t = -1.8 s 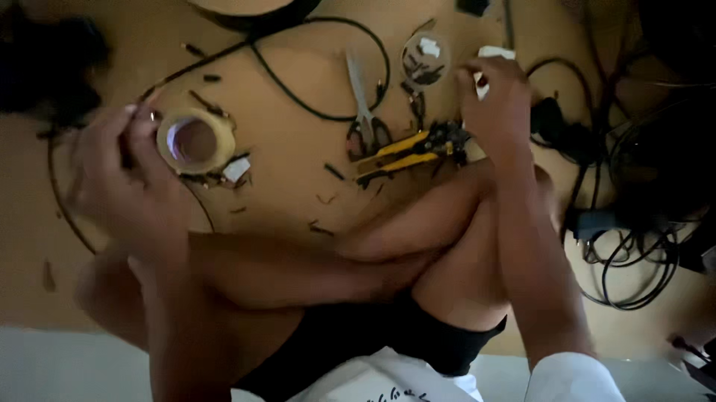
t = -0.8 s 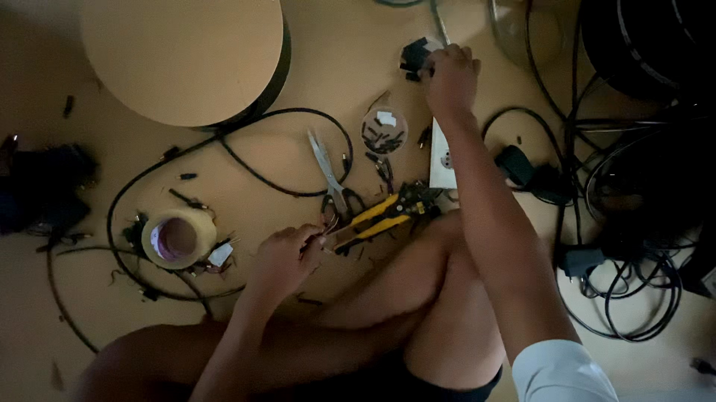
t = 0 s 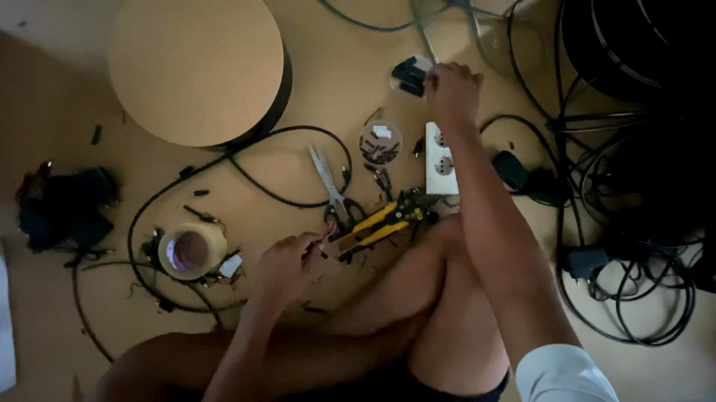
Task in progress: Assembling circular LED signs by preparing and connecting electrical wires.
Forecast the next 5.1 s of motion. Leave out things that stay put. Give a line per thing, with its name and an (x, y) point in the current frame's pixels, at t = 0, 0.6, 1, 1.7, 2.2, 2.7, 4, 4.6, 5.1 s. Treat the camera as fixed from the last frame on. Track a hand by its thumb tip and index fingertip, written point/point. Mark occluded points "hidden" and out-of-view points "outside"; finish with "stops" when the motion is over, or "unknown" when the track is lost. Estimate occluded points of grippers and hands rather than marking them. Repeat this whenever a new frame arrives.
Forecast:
long black cable with stripped end: (199, 170) (200, 168) (198, 169) (159, 194) (163, 201) (169, 192) (176, 184) stops
black heat-shrink tube piece: hidden hidden (425, 73) (399, 159) (373, 205) (345, 224) (351, 244) stops
left hand: (320, 248)/(320, 240) (319, 248)/(318, 242) (319, 245)/(320, 237) (310, 257)/(310, 246) (309, 265)/(320, 268) (303, 252)/(310, 252) (331, 266)/(323, 252) (334, 265)/(326, 252) (327, 258)/(320, 247)
right hand: (429, 82)/(429, 82) (436, 75)/(438, 72) (427, 74)/(433, 76) (395, 173)/(400, 171) (381, 224)/(374, 225) (355, 234)/(354, 221) (341, 238)/(340, 242) (344, 235)/(345, 241) (335, 240)/(334, 242)

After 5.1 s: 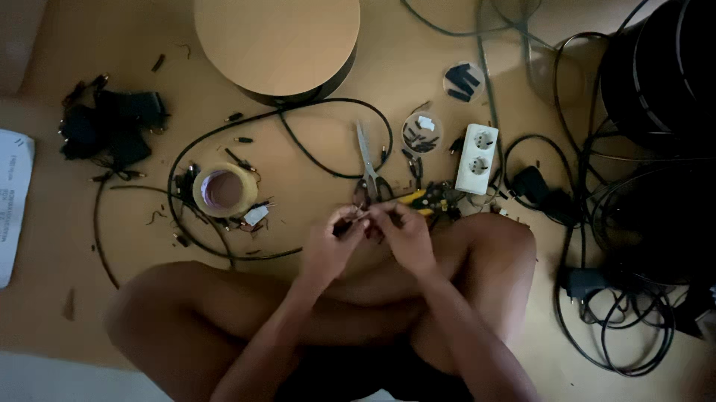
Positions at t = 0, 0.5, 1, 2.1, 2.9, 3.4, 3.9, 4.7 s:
left hand: (364, 222)/(357, 212) (358, 210)/(352, 207) (356, 217)/(358, 221) (343, 227)/(353, 219) (357, 221)/(361, 213) (360, 217)/(363, 219) stops
right hand: (375, 207)/(371, 210) (370, 218)/(366, 212) (379, 212)/(374, 207) (368, 222)/(365, 216) (379, 210)/(377, 204) (377, 212)/(374, 207) (375, 215)/(371, 212) (373, 217)/(371, 213)

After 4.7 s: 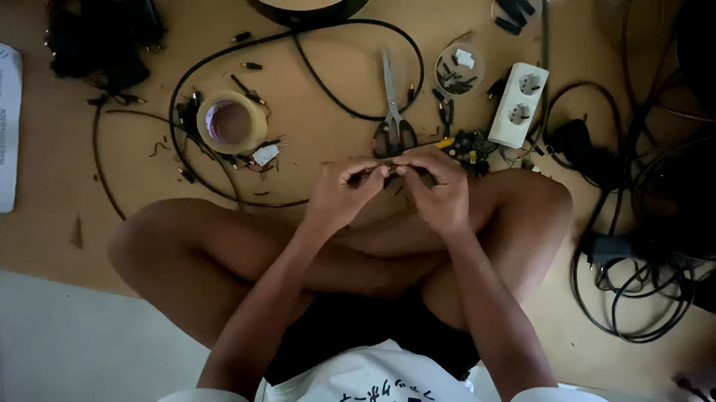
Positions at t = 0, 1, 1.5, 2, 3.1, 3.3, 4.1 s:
black heat-shrink tube piece: (414, 170) (408, 171) (420, 162) (417, 156) (433, 173) (428, 172) (423, 164)
left hand: (386, 167)/(389, 172) (371, 176)/(377, 171) (377, 171)/(382, 159) (388, 172)/(388, 160) (383, 187)/(396, 190) (383, 190)/(395, 193) (385, 179)/(390, 182)
right hand: (399, 165)/(397, 160) (397, 168)/(394, 161) (406, 161)/(407, 154) (414, 151)/(415, 131) (422, 186)/(418, 171) (421, 182)/(416, 168) (412, 173)/(409, 163)

